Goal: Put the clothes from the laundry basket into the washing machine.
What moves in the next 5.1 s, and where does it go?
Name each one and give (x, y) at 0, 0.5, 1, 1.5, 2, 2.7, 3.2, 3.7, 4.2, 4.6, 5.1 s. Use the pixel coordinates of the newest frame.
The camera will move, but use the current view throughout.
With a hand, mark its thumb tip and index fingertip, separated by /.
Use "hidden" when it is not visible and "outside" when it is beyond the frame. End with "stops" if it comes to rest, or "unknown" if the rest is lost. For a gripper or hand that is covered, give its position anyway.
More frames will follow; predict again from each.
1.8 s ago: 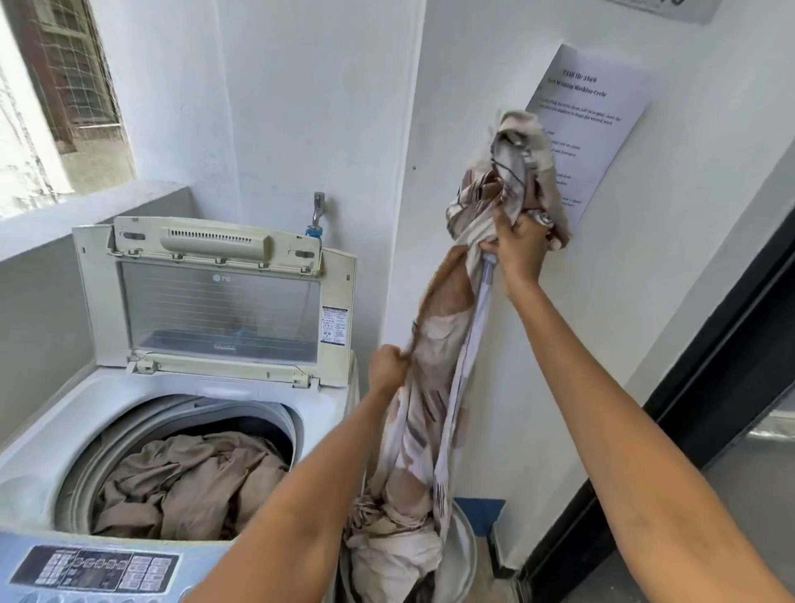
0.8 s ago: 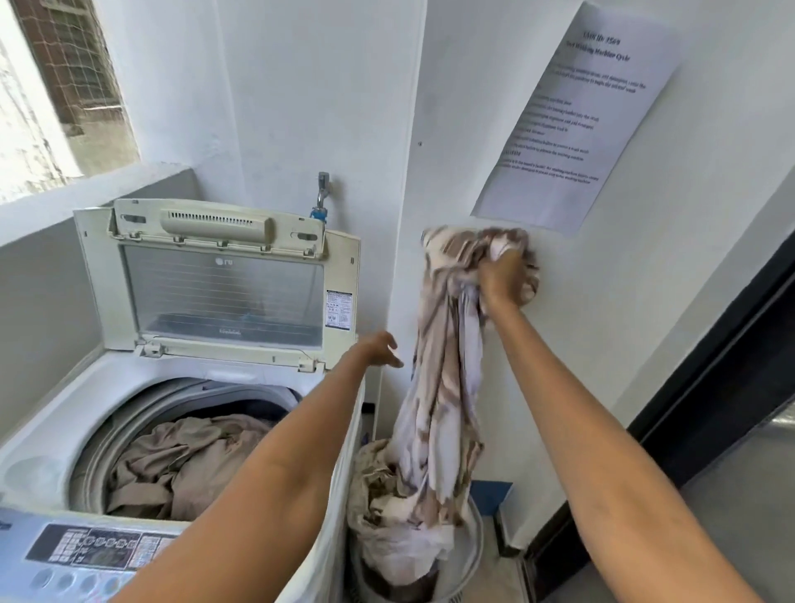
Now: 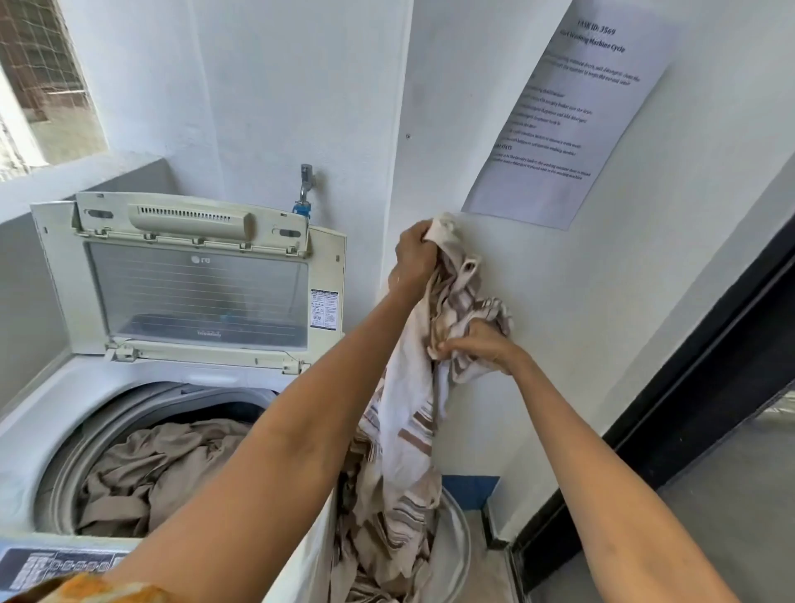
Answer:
cream and brown patterned bedsheet: (410, 404) (414, 374) (426, 363) (433, 347) (424, 343) (388, 346) (357, 344) (278, 327) (262, 289) (226, 258) (195, 371)
left hand: (433, 242)/(446, 240) (423, 228)/(439, 220) (409, 261)/(395, 243) (396, 283)/(394, 295) (419, 200)/(423, 222) (337, 290)/(343, 292) (312, 212)/(320, 220) (154, 162)/(161, 161) (5, 211)/(15, 202) (63, 256)/(66, 275) (123, 244)/(128, 244)
right hand: (435, 345)/(454, 356) (460, 289)/(464, 286) (472, 251)/(482, 256) (515, 247)/(518, 247) (500, 251)/(508, 250) (432, 283)/(428, 263) (366, 321)/(361, 273) (261, 321)/(282, 288) (304, 289)/(304, 282) (163, 66)/(144, 40) (136, 230)/(128, 207)

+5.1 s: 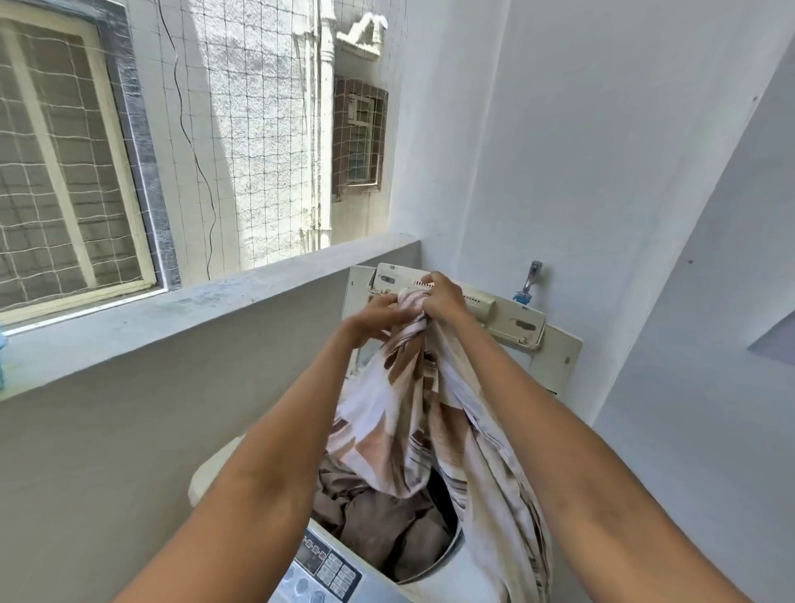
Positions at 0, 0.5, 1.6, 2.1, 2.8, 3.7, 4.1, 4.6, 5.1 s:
cream and brown patterned bedsheet: (429, 423) (439, 411) (438, 449) (446, 447) (463, 404) (426, 472) (430, 459) (465, 399) (442, 420)
left hand: (417, 310)/(415, 309) (404, 271)/(411, 272) (429, 326)/(428, 331) (422, 314)/(420, 310) (381, 350)/(378, 349) (406, 321)/(404, 327) (392, 305)/(398, 308) (413, 307)/(418, 319) (350, 276)/(357, 281)
right hand: (425, 302)/(422, 283) (490, 400)/(503, 403) (458, 378)/(465, 348) (494, 434)/(501, 452) (515, 192)/(508, 201) (422, 339)/(425, 323) (476, 379)/(481, 389) (517, 162)/(506, 159) (489, 261)/(486, 260)

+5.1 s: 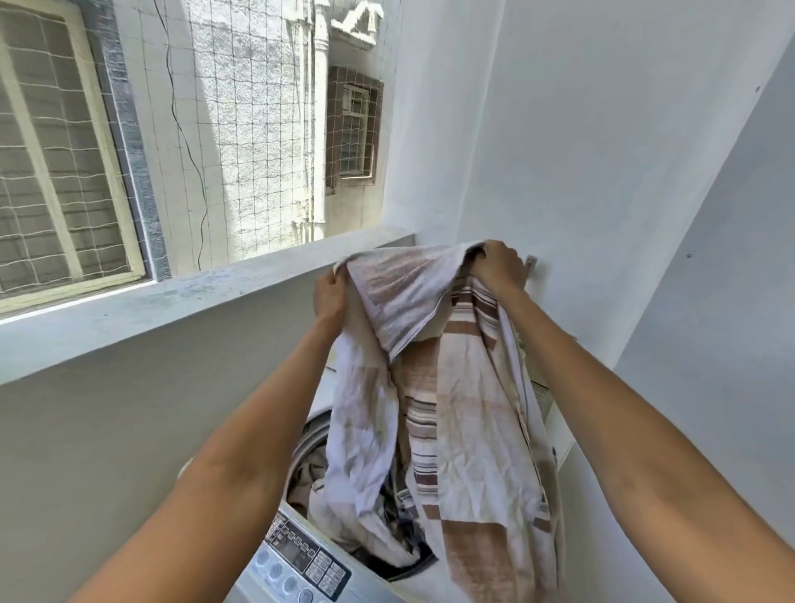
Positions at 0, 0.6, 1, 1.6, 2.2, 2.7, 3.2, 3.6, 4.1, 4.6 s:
cream and brown patterned bedsheet: (435, 416) (436, 462) (449, 463) (435, 433) (427, 456) (435, 423) (426, 459) (421, 447) (447, 380) (421, 440)
left hand: (342, 269)/(348, 274) (442, 327)/(435, 323) (429, 306)/(431, 318) (400, 278)/(406, 283) (408, 286)/(401, 284) (386, 291)/(354, 282) (423, 314)/(418, 303) (401, 278)/(398, 281) (374, 276)/(369, 271) (406, 322)/(401, 304)
right hand: (484, 254)/(481, 253) (439, 327)/(442, 325) (476, 386)/(475, 369) (472, 221)/(465, 234) (461, 410)/(476, 401) (464, 204)/(449, 199) (421, 307)/(420, 284) (469, 384)/(475, 379) (493, 120)/(491, 105) (421, 288)/(420, 282)

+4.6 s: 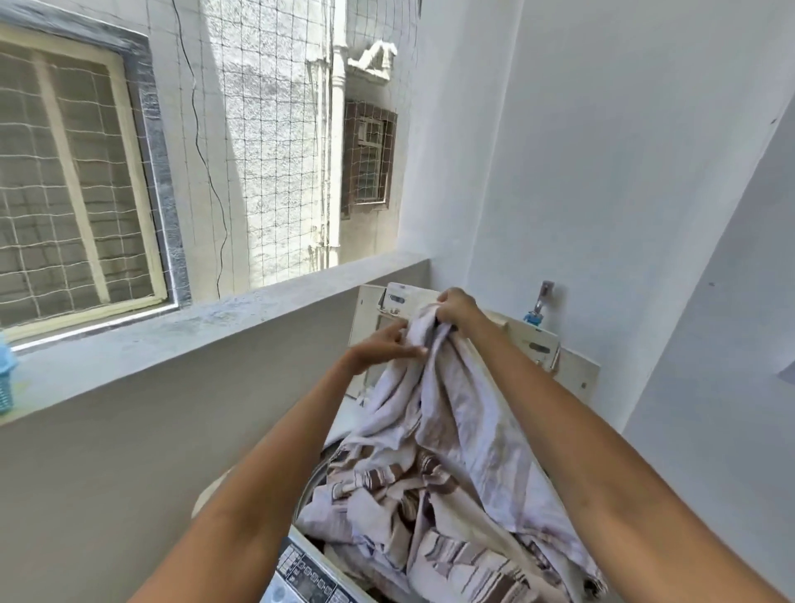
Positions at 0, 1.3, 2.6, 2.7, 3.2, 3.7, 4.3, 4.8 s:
cream and brown patterned bedsheet: (441, 472) (451, 463) (437, 515) (433, 511) (436, 508) (410, 485) (404, 483) (404, 402)
left hand: (425, 350)/(419, 331) (431, 307)/(419, 291) (413, 385)/(432, 344) (408, 373)/(423, 333) (414, 403)/(405, 375) (410, 361)/(376, 322) (406, 341)/(394, 325) (381, 327)/(363, 307)
right hand: (440, 316)/(438, 310) (448, 345)/(461, 311) (435, 399)/(439, 365) (441, 447)/(456, 406) (466, 362)/(458, 363) (424, 346)/(410, 348) (465, 450)/(476, 455) (456, 193)/(458, 177)

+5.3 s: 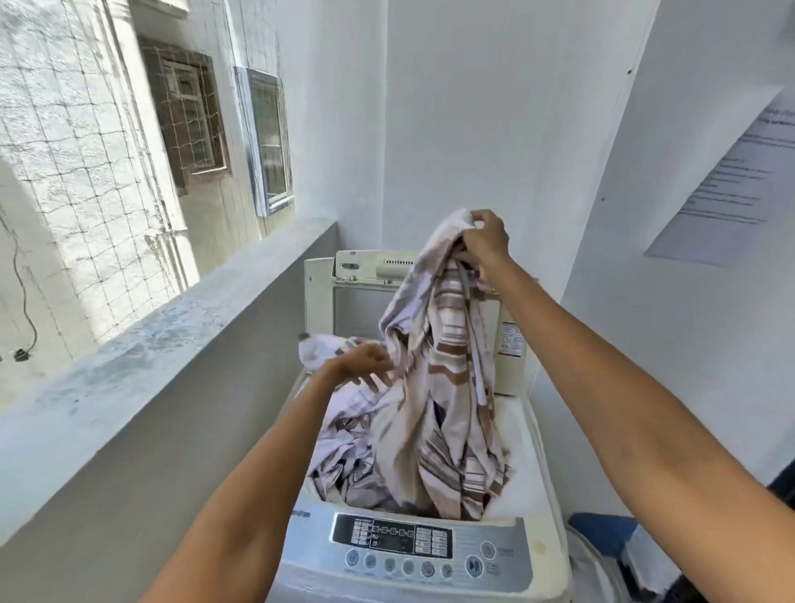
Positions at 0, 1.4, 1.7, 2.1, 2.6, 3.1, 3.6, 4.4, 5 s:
cream and brown patterned bedsheet: (422, 398) (402, 415) (398, 408) (376, 374) (393, 420) (391, 439) (400, 482) (397, 465) (392, 464)
left hand: (394, 368)/(389, 371) (413, 363)/(402, 343) (377, 306)/(377, 315) (321, 287)/(318, 287) (378, 370)/(380, 382) (386, 429)/(366, 405) (383, 482)/(363, 452) (393, 454)/(369, 439) (376, 478)/(360, 477)
right hand: (464, 233)/(464, 220) (430, 333)/(431, 315) (430, 391)/(445, 363) (405, 257)/(398, 245) (448, 344)/(444, 327) (400, 430)/(409, 380) (399, 496)/(401, 459) (402, 467)/(410, 431) (416, 503)/(402, 507)

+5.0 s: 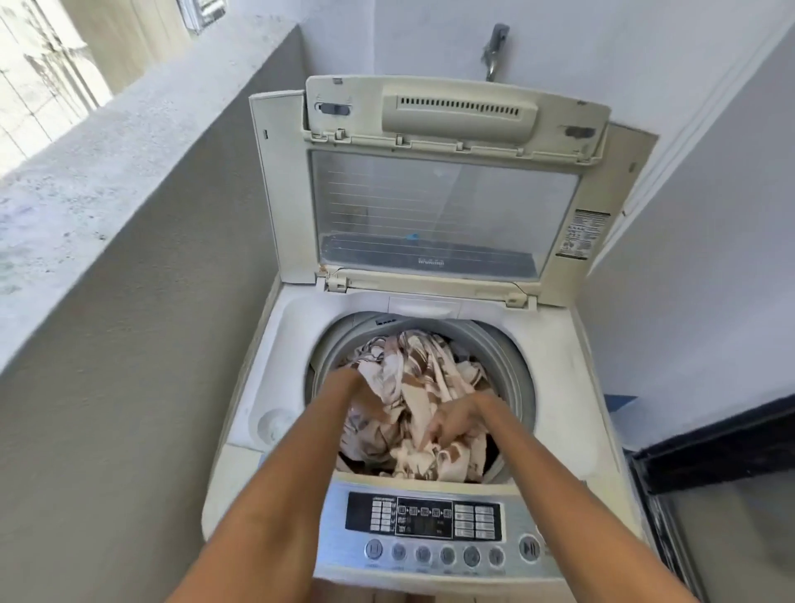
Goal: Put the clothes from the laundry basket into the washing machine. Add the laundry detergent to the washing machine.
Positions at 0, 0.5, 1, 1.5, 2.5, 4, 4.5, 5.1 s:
left hand: (390, 417)/(368, 408) (416, 429)/(414, 359) (386, 441)/(388, 401) (396, 420)/(387, 387) (387, 294)/(398, 304) (397, 322)/(390, 304) (393, 326)/(390, 301) (414, 327)/(391, 307)
right hand: (443, 448)/(424, 448) (444, 445)/(436, 368) (427, 470)/(409, 405) (393, 362)/(395, 330) (456, 294)/(441, 306) (453, 321)/(459, 305) (450, 330)/(459, 308) (451, 336)/(458, 312)

